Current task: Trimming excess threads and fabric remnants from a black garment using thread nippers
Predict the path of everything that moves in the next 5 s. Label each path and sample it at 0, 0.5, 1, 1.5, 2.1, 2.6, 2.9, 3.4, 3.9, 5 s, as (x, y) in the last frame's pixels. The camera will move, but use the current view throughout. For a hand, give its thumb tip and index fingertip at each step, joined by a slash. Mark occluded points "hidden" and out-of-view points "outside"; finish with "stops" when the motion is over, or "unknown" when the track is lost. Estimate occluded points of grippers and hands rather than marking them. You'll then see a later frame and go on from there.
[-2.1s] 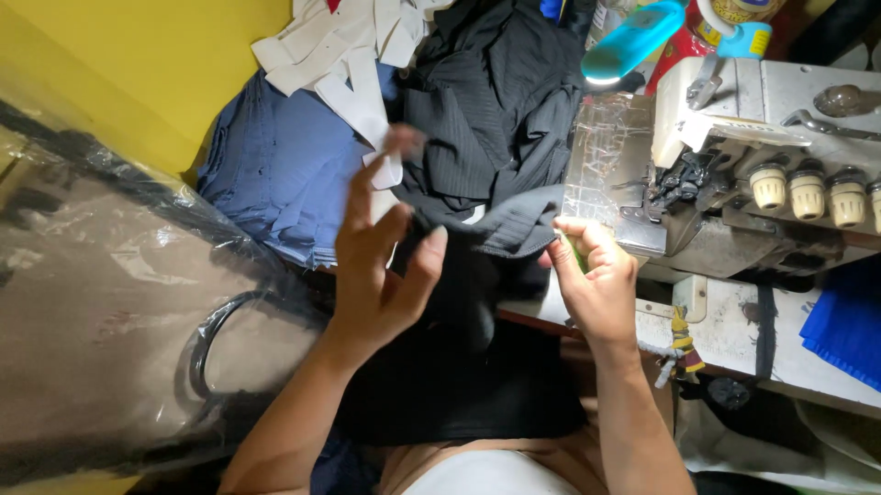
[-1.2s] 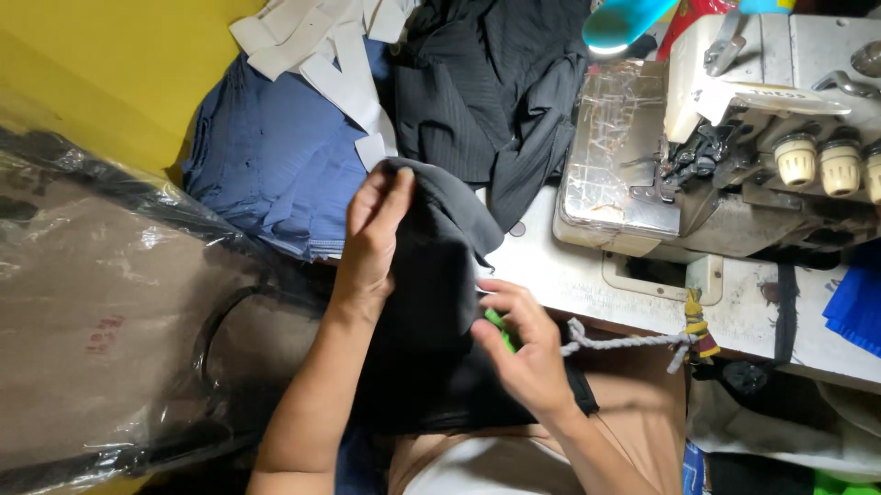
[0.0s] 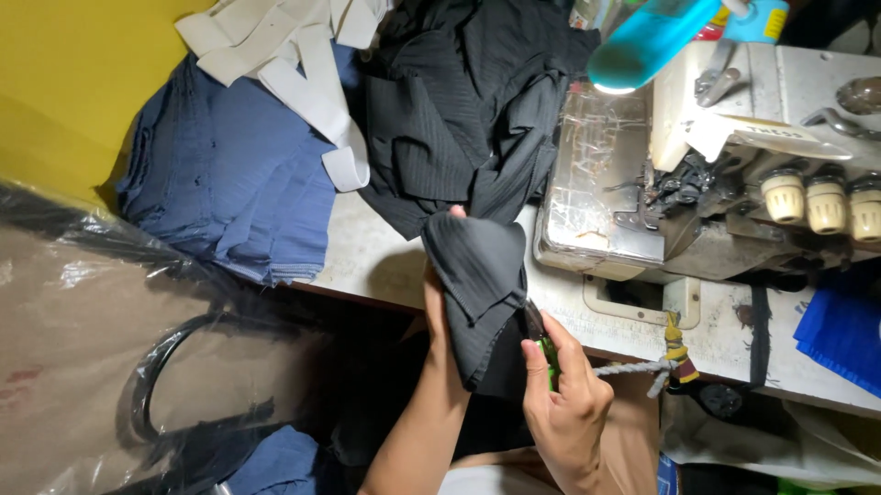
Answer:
green-handled thread nippers: (542, 344) (544, 343) (540, 349) (607, 347) (614, 344) (657, 408) (674, 433) (553, 375) hidden (556, 386)
black ribbed fabric piece: (478, 292) (476, 300) (479, 305) (504, 327) (504, 386) (555, 423) (467, 446) (439, 401) (429, 394) (436, 397)
left hand: (391, 200)/(407, 200) (393, 227)/(406, 226) (452, 249)/(471, 246) (462, 262)/(478, 256) (536, 368)/(538, 282) (390, 460)/(389, 438) (305, 459)/(287, 448) (343, 394)/(345, 387) (290, 391)/(299, 380) (351, 413)/(342, 425)
right hand: (532, 344)/(548, 317) (539, 348)/(550, 326) (529, 346)/(545, 322) (591, 353)/(611, 322) (569, 329)/(574, 320) (730, 376)/(736, 385) (641, 415)/(644, 410) (559, 376)/(563, 382) (569, 350)/(578, 346) (537, 385)/(551, 390)

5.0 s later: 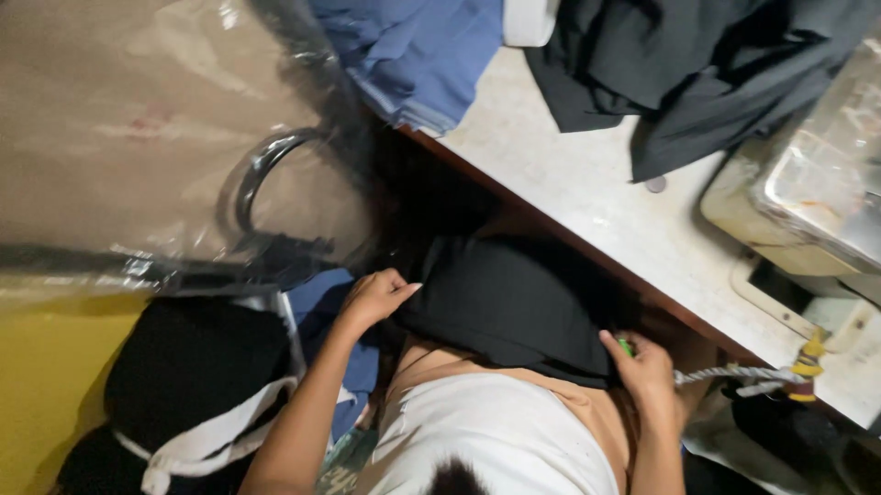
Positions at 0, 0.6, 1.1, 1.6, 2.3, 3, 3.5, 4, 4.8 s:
green-handled thread nippers: (624, 344) (659, 347) (691, 351) (669, 350) (690, 353) (695, 378) (671, 366) (586, 292) (648, 154)
black ribbed fabric piece: (509, 305) (527, 311) (535, 288) (532, 308) (537, 306) (576, 344) stops
left hand: (417, 286)/(402, 293) (426, 282)/(413, 269) (440, 220)/(451, 216) (444, 260)/(430, 268) (425, 299)/(416, 298) (666, 191)/(707, 154) (581, 247)/(581, 226) (534, 304)/(535, 290) (586, 268)/(596, 214)
right hand: (606, 335)/(613, 345) (661, 327)/(670, 336) (663, 336)/(676, 366) (645, 336)/(653, 350) (657, 335)/(678, 360) (666, 369)/(686, 357) (665, 371)/(674, 335) (586, 300)/(596, 277) (656, 180)/(666, 153)

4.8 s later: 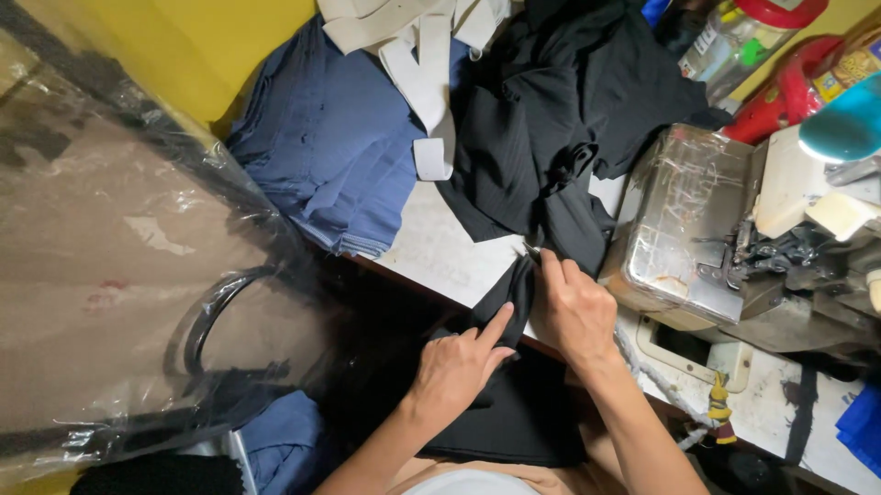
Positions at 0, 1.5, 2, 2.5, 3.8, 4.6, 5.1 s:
green-handled thread nippers: (534, 254) (631, 437) (604, 407) (595, 416) (522, 346) (521, 368) (487, 405)
black ribbed fabric piece: (493, 319) (468, 384) (465, 378) (469, 425) stops
black ribbed fabric piece: (575, 223) (575, 223) (575, 223) (575, 223) (473, 340) (489, 375) (450, 399)
left hand: (510, 354)/(507, 307) (333, 374)/(332, 338) (345, 373)/(353, 340) (437, 314)/(442, 306) (468, 324)/(467, 319) (487, 372)/(480, 367) (444, 340)/(457, 348)
right hand: (545, 273)/(546, 252) (602, 445)/(611, 423) (596, 402)/(610, 427) (591, 418)/(608, 426) (517, 347)/(521, 325) (523, 381)/(526, 357) (477, 412)/(473, 390)

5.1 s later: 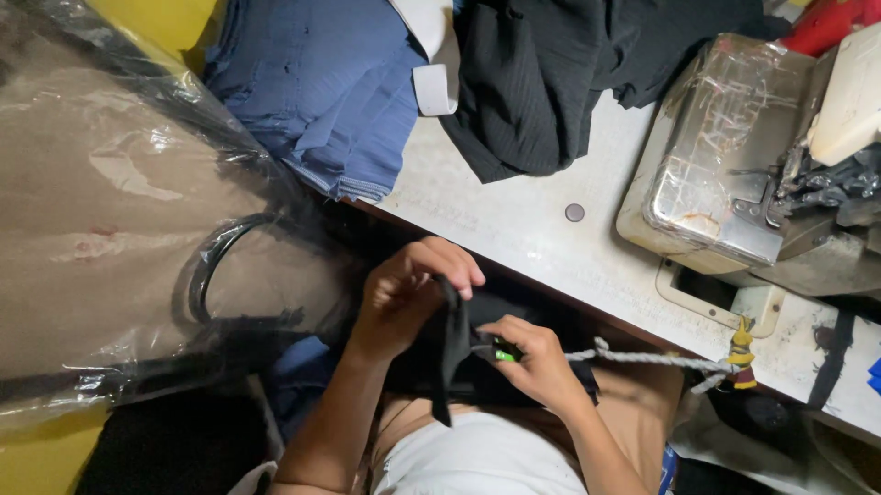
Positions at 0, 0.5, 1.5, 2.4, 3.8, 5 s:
green-handled thread nippers: (498, 352) (664, 408) (569, 340) (613, 317) (532, 349) (535, 279)
black ribbed fabric piece: (457, 346) (492, 404) (482, 346) hidden hidden hidden
black ribbed fabric piece: hidden hidden hidden (539, 287) (505, 312) (486, 333)
left hand: (445, 285)/(461, 293) (329, 335)/(349, 364) (447, 247)/(448, 231) (537, 358)/(529, 351) (486, 350)/(511, 298) (448, 339)/(472, 295)
right hand: (488, 359)/(483, 337) (651, 409)/(633, 379) (570, 344)/(579, 344) (604, 307)/(623, 277) (537, 360)/(541, 332) (544, 292)/(534, 267)

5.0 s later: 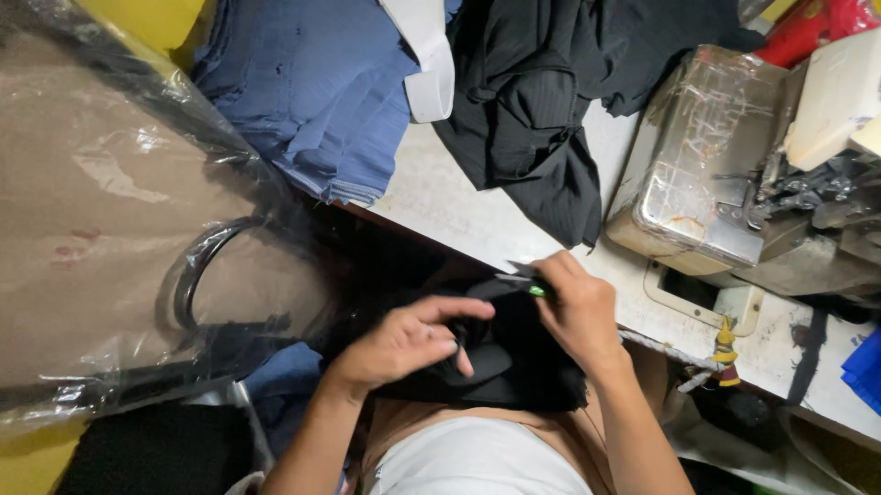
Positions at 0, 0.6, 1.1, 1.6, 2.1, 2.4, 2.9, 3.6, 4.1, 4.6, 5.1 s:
green-handled thread nippers: (531, 283) (607, 380) (626, 385) (638, 390) (600, 377) (591, 281) (518, 268) (564, 263) (526, 256) (617, 367) (607, 372)
black ribbed fabric piece: (489, 337) (463, 328) (471, 348) (527, 372) (527, 372) (527, 372) (527, 372) (527, 372) (527, 372) hidden hidden
black ribbed fabric piece: (557, 193) (557, 193) (557, 193) (556, 171) (475, 243) (469, 242) (476, 276) (476, 298) (457, 317) (470, 341) (467, 338)
left hand: (447, 343)/(472, 299) (357, 303)/(359, 295) (347, 341)/(343, 330) (617, 178)/(601, 173) (542, 285)/(504, 274) (516, 274)/(511, 279) (495, 302)/(496, 298) (505, 326)/(497, 331) (493, 337)/(485, 347) (357, 298)/(360, 302) (344, 319)/(339, 318)
right hand: (540, 296)/(531, 271) (590, 371)/(591, 377) (603, 368)/(603, 379) (624, 394)/(638, 367) (568, 382)/(588, 336) (579, 292)/(591, 260) (534, 277)/(525, 261) (571, 268)/(570, 247) (525, 267)/(518, 242) (592, 358)/(593, 354) (607, 376)/(606, 371)

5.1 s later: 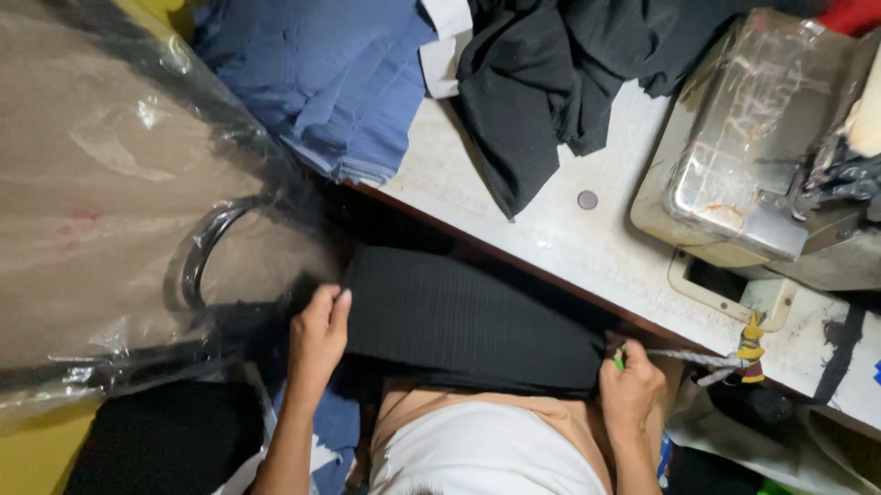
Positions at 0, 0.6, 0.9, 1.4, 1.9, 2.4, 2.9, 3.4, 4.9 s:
green-handled thread nippers: (618, 357) (613, 366) (607, 381) (564, 337) (590, 297) (578, 214) (599, 281) (594, 368) (627, 377)
black ribbed fabric piece: (475, 323) (517, 378) (517, 378) (517, 378) (517, 378) (517, 378) (517, 378) hidden hidden
black ribbed fabric piece: (512, 140) (516, 124) (594, 164) (518, 297) (516, 288) (524, 282) (492, 295) (476, 327) hidden
black ribbed fabric piece: hidden hidden hidden (612, 133) (612, 133) (612, 133) (612, 133) (612, 133) (539, 289)
left hand: (349, 299)/(345, 297) (511, 106)/(481, 121) (607, 218)/(564, 210) (500, 328)/(497, 322) (493, 318)/(486, 296) (522, 269)/(514, 252) (418, 244)/(425, 232) (378, 300)/(370, 281) (462, 311)/(469, 310)
right hand: (617, 361)/(617, 356) (605, 366)/(608, 337) (590, 371)/(588, 345) (563, 350)/(573, 316) (585, 308)/(598, 283) (602, 232)/(598, 215) (585, 280)/(591, 268) (577, 362)/(580, 359) (611, 376)/(619, 344)

